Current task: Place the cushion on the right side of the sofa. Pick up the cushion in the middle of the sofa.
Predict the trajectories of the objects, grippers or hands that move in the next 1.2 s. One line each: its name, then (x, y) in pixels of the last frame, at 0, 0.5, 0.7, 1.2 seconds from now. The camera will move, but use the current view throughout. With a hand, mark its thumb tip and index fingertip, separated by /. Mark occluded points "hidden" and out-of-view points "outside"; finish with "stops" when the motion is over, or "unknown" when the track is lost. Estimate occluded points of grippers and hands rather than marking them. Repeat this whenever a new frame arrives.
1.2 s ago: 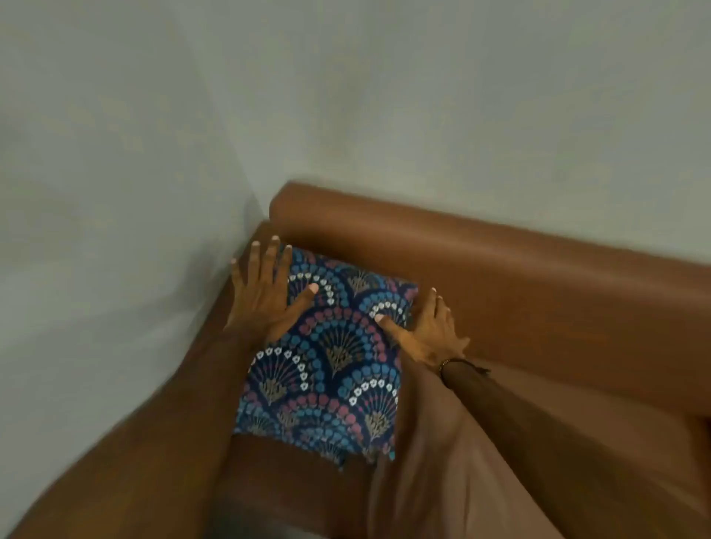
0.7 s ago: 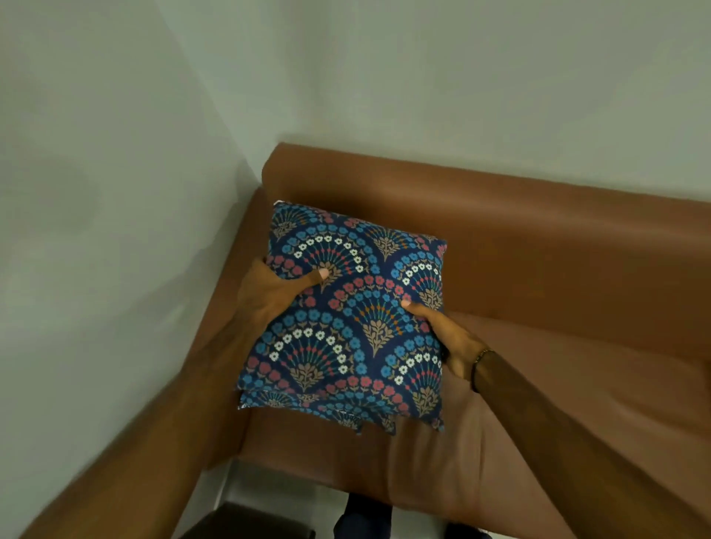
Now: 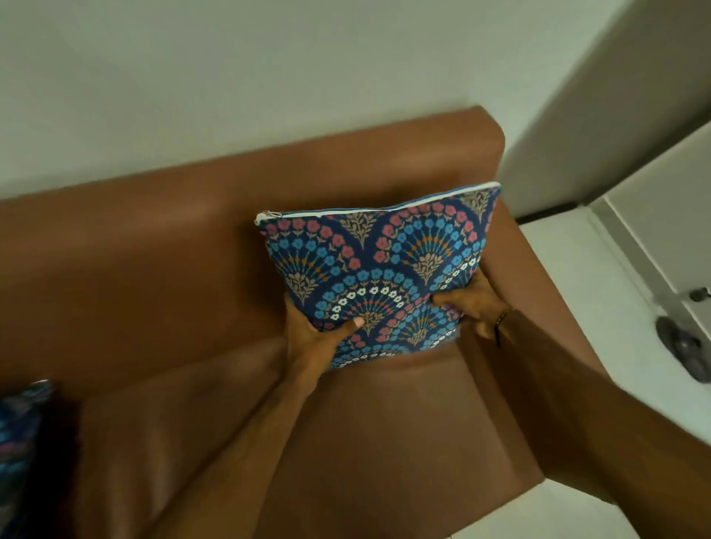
blue fan-patterned cushion: (383, 278) (450, 292) (460, 294) (460, 294)
blue fan-patterned cushion: (16, 450) (16, 450) (16, 450) outside

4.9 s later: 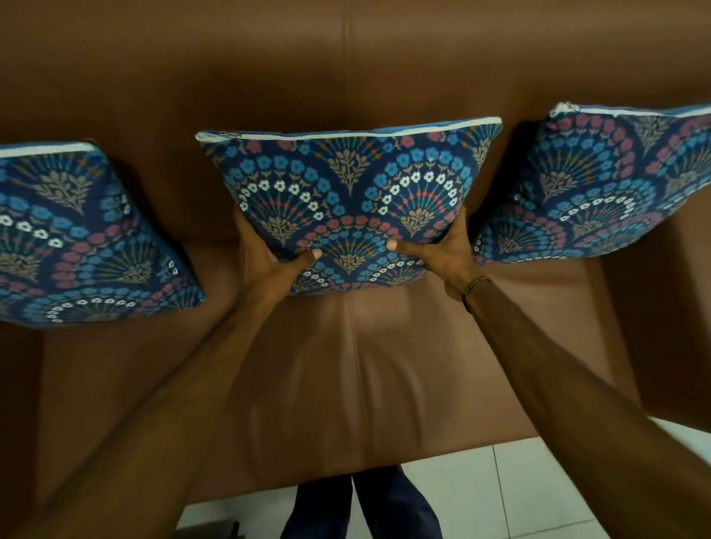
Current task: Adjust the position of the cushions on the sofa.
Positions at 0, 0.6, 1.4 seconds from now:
blue fan-patterned cushion: (350, 209) (320, 213) (320, 213)
left hand: (316, 252)/(246, 203) (388, 283)/(348, 243) (601, 206)/(526, 173)
right hand: (390, 249)/(435, 200) (460, 241)/(512, 201) (654, 197)/(694, 169)

